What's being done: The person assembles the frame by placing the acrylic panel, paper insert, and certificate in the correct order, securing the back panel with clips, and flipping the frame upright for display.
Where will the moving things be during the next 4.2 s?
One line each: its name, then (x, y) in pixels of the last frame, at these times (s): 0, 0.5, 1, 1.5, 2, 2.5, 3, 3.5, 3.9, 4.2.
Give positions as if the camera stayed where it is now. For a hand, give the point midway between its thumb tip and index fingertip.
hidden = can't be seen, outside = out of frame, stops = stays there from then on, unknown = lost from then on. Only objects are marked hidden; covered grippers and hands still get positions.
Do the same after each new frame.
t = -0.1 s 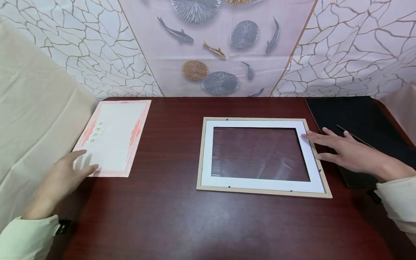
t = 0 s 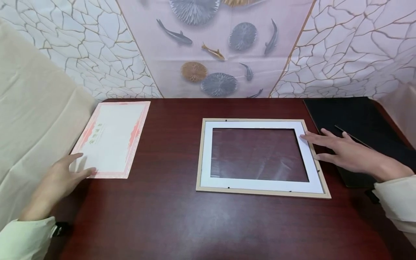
pink-bordered certificate: (111, 139) (111, 139) (112, 140) (114, 140) (124, 141) (116, 141) (125, 125) (183, 111) (244, 120) (250, 139)
left hand: (95, 160) (96, 159) (94, 160) (92, 158) (89, 158) (82, 157) (82, 143) (132, 122) (182, 124) (196, 136)
right hand: (309, 146) (311, 148) (310, 148) (310, 149) (310, 149) (310, 149) (309, 150) (310, 146) (314, 138) (317, 138)

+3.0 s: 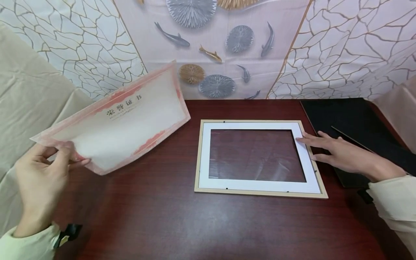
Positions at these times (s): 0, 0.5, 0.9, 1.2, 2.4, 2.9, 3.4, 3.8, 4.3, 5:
pink-bordered certificate: (124, 126) (181, 112) (241, 121) (247, 140) (259, 154) (257, 155) (256, 156) (257, 156) (252, 157) (239, 155)
light wooden picture frame: (255, 155) (255, 155) (255, 155) (255, 155) (255, 155) (255, 155) (255, 155) (258, 155) (252, 157) (240, 155)
left hand: (81, 144) (130, 123) (180, 125) (194, 137) (213, 156) (212, 157) (213, 156) (220, 176) (207, 170) (188, 143)
right hand: (306, 150) (307, 146) (311, 139) (313, 139) (310, 142) (302, 134) (304, 135) (302, 137) (302, 149) (294, 172)

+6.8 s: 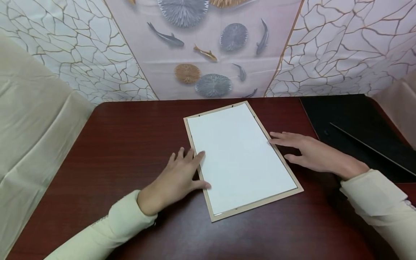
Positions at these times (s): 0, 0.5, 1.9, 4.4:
pink-bordered certificate: (236, 154) (238, 153) (229, 143) (222, 143)
light wooden picture frame: (236, 154) (238, 153) (229, 143) (230, 143)
left hand: (211, 166) (210, 167) (196, 155) (197, 160)
right hand: (279, 151) (280, 156) (275, 152) (395, 154)

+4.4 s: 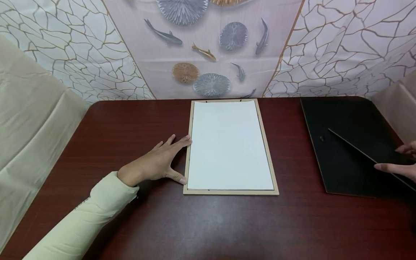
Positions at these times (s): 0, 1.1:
black back panel with stand: (357, 142) (273, 147)
right hand: (392, 155) (302, 159)

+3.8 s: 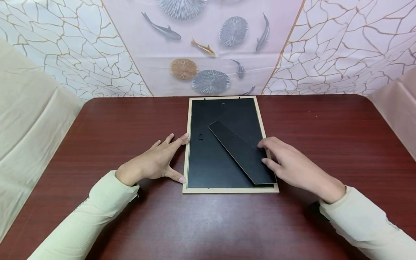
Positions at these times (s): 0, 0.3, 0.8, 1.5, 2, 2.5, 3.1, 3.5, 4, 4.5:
right hand: (263, 153) (272, 157) (274, 168) (274, 160) (282, 175) (278, 162) (267, 130) (266, 125) stops

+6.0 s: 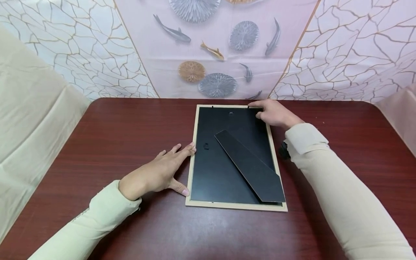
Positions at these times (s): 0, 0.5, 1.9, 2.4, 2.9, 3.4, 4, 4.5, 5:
right hand: (256, 109) (255, 110) (247, 110) (222, 107) (224, 109) (223, 110) (215, 118) (209, 123) (213, 124)

